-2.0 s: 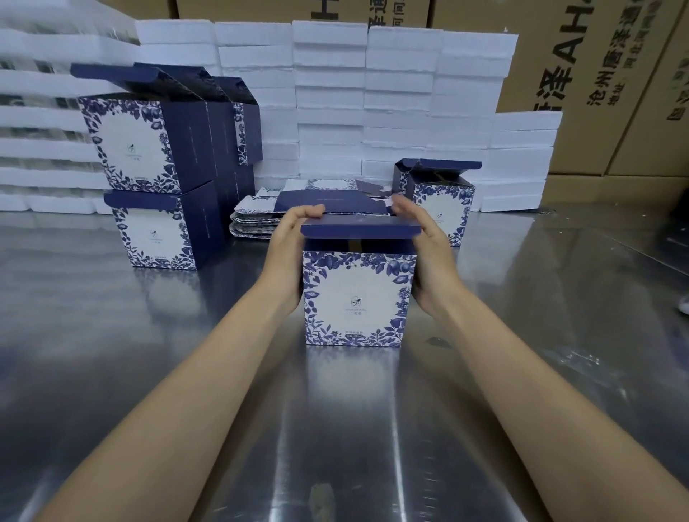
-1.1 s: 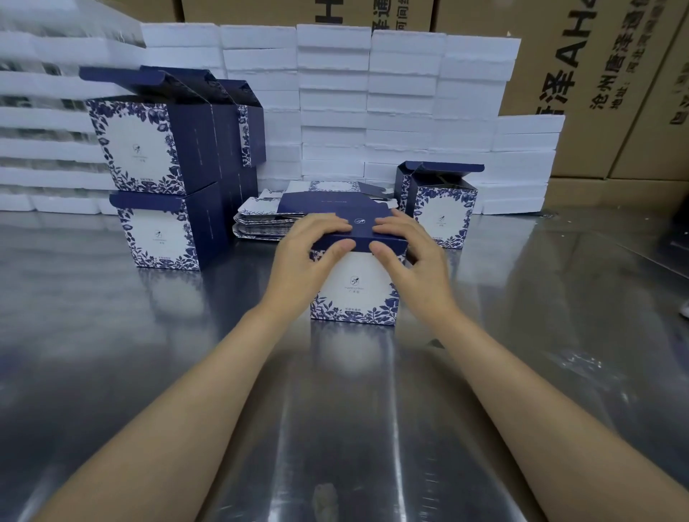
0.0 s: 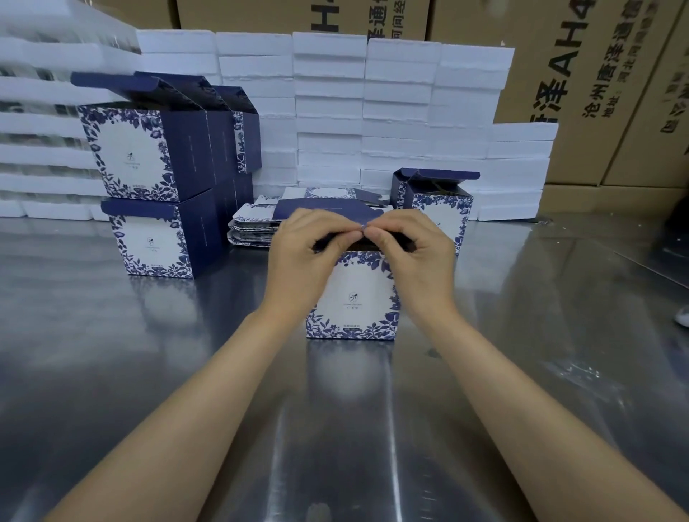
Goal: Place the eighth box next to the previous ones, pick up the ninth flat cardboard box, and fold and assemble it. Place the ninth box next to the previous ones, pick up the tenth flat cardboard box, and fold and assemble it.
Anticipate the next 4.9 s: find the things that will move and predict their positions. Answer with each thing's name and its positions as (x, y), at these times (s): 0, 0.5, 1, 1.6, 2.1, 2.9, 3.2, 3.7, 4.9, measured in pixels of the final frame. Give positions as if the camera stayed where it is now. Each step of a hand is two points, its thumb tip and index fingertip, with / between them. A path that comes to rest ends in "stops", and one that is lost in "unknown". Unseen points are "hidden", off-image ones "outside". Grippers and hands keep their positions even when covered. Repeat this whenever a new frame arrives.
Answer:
navy and white floral cardboard box: (353, 282) (358, 278) (358, 274) (451, 244) (455, 232) stops
navy and white floral cardboard box: (321, 203) (321, 203) (321, 203) (321, 203) (321, 203) (321, 203) (321, 203) (321, 203) (297, 177)
left hand: (356, 229)/(358, 222) (336, 214)/(337, 207) (335, 237)/(342, 227) (428, 260)/(423, 215) (417, 263)/(440, 215) (305, 258)/(302, 281) (309, 254)/(307, 281) (313, 256)/(307, 280) (308, 242)/(313, 262)
right hand: (372, 228)/(367, 228) (394, 221)/(391, 217) (393, 234)/(383, 230) (455, 247)/(459, 218) (463, 243)/(478, 208) (318, 278)/(325, 297) (340, 239)/(342, 246) (334, 235)/(332, 221) (353, 210)/(339, 198)

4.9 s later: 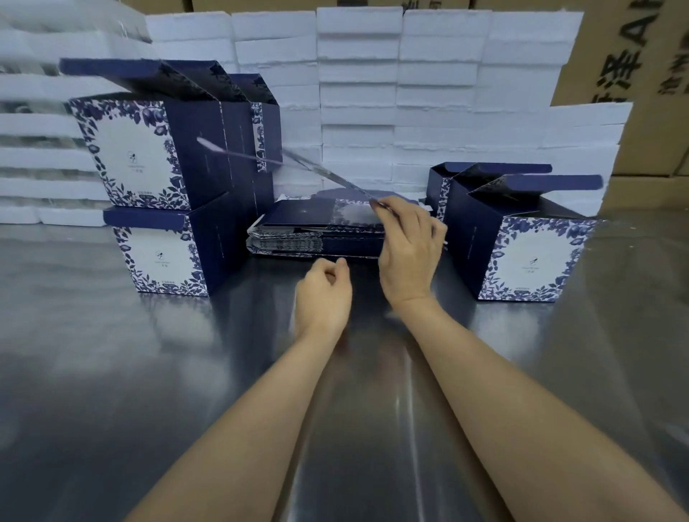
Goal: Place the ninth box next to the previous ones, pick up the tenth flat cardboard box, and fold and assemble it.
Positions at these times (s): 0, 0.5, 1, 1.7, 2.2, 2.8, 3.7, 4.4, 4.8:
navy and white floral cardboard box: (328, 178) (386, 257) (380, 326) (383, 330) (390, 311) (442, 299) (390, 262) (396, 255) (377, 249)
left hand: (340, 255)/(346, 278) (294, 249)/(332, 258) (330, 272)/(362, 282) (345, 310)/(309, 286) (297, 247)/(327, 250) (424, 348)/(392, 232) (346, 274)/(338, 289) (329, 260)/(344, 272) (316, 259)/(332, 266)
right hand: (396, 217)/(378, 202) (468, 210)/(460, 146) (380, 322)/(385, 282) (412, 313)/(433, 287) (464, 278)/(447, 269) (476, 276)/(474, 276) (445, 265)/(438, 268) (476, 255)/(510, 252) (452, 307)/(441, 250)

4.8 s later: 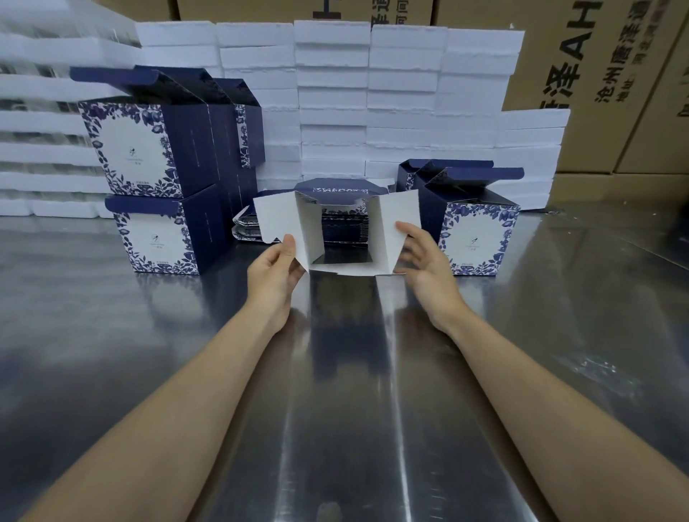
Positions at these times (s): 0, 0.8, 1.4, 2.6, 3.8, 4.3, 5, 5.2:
navy and white floral cardboard box: (342, 229) (346, 230) (356, 239) (381, 235) (386, 246) (388, 247) (376, 213) (374, 191)
left hand: (291, 238)/(305, 244) (305, 247)/(312, 238) (314, 254)/(308, 207) (342, 279)/(348, 222) (371, 287)/(369, 232) (371, 280)/(369, 234) (326, 251)/(322, 218) (303, 252)/(314, 228)
right hand: (405, 277)/(394, 230) (379, 261)/(399, 225) (404, 237)/(388, 204) (414, 237)/(405, 183) (400, 248)/(417, 199) (399, 243)/(418, 199) (418, 231)/(422, 228) (395, 254)/(419, 202)

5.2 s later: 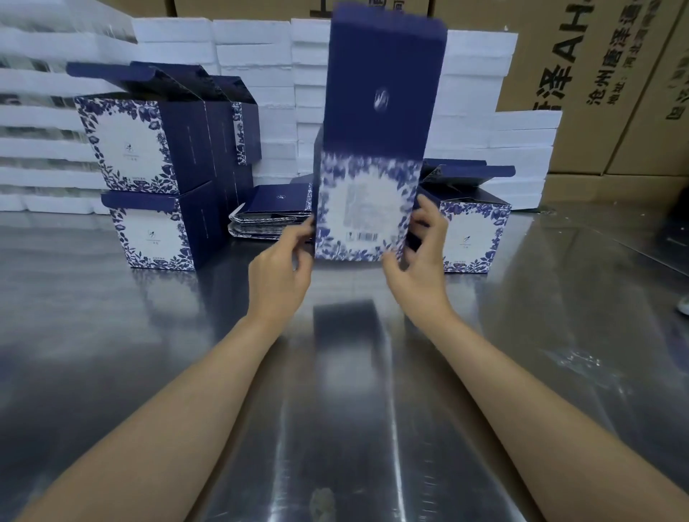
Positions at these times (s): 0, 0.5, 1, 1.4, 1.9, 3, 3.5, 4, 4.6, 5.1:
navy and white floral cardboard box: (368, 188) (343, 239) (347, 241) (349, 235) (353, 239) (309, 218) (354, 204) (338, 226) (340, 226) (351, 191)
left hand: (298, 249)/(309, 225) (288, 227)/(312, 235) (322, 243)/(313, 233) (284, 242)/(293, 238) (285, 240)/(294, 239) (230, 187)/(243, 196) (326, 220)/(311, 241) (330, 234)/(289, 192) (299, 213)/(289, 196) (303, 241)/(303, 196)
right hand: (389, 251)/(412, 200) (374, 267)/(376, 225) (376, 239)/(381, 226) (410, 239)/(401, 242) (414, 240)/(405, 248) (409, 230)/(398, 220) (387, 240)/(379, 216) (364, 236)/(360, 219) (391, 219)/(380, 207) (398, 256)/(392, 210)

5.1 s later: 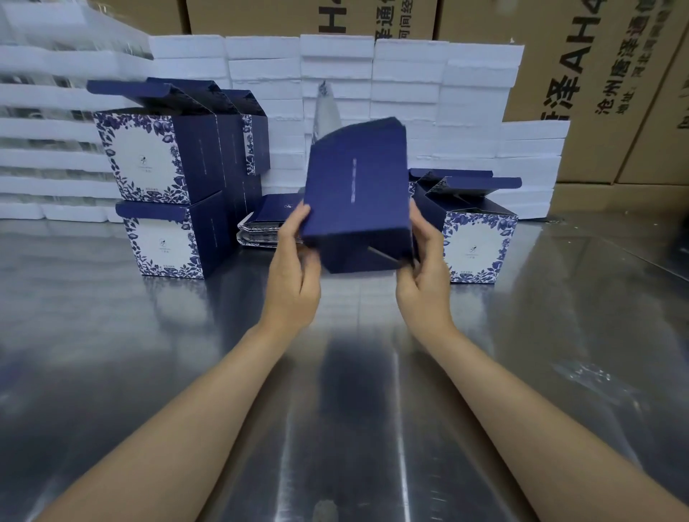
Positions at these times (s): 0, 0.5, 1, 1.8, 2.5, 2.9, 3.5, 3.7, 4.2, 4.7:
navy and white floral cardboard box: (357, 202) (360, 230) (339, 226) (346, 272) (355, 280) (353, 283) (356, 282) (356, 283) (350, 286) (357, 277)
left hand: (309, 251)/(310, 208) (293, 255)/(292, 228) (264, 243)/(284, 248) (303, 231)/(320, 237) (314, 230)/(324, 249) (305, 234)/(304, 196) (340, 250)/(341, 238) (342, 238)/(345, 238) (344, 223)/(346, 211) (333, 235)/(335, 230)
right hand: (404, 267)/(398, 220) (393, 264)/(406, 243) (379, 281)/(355, 278) (376, 248)/(367, 239) (405, 229)/(376, 243) (400, 241)/(396, 197) (390, 245)/(379, 240) (374, 245)/(371, 239) (378, 223)/(379, 213) (395, 238)/(385, 234)

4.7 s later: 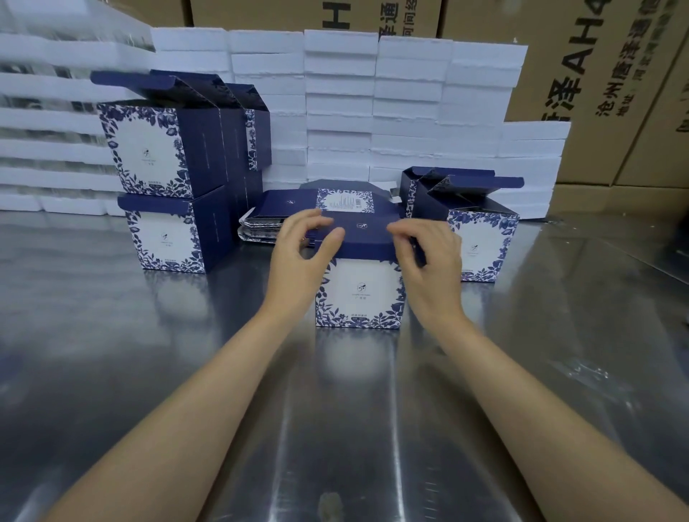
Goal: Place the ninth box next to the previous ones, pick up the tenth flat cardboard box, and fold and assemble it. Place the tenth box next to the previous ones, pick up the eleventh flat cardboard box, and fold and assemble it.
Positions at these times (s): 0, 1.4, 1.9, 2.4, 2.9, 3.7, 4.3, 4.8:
navy and white floral cardboard box: (361, 273) (429, 143) stops
navy and white floral cardboard box: (325, 200) (325, 200) (325, 200) (325, 200) (325, 200) (322, 144) (358, 220) (339, 288)
left hand: (338, 231)/(339, 226) (384, 163)/(389, 126) (341, 255)/(340, 266) (333, 262)/(328, 280) (339, 261)/(332, 278) (312, 241)/(296, 238) (350, 230)/(340, 229) (305, 290)/(287, 259)
right hand: (399, 235)/(389, 231) (451, 139)/(441, 107) (357, 260)/(356, 262) (354, 243)/(348, 233) (349, 234)/(348, 216) (384, 189)/(362, 171) (371, 219)/(367, 184) (350, 296)/(345, 287)

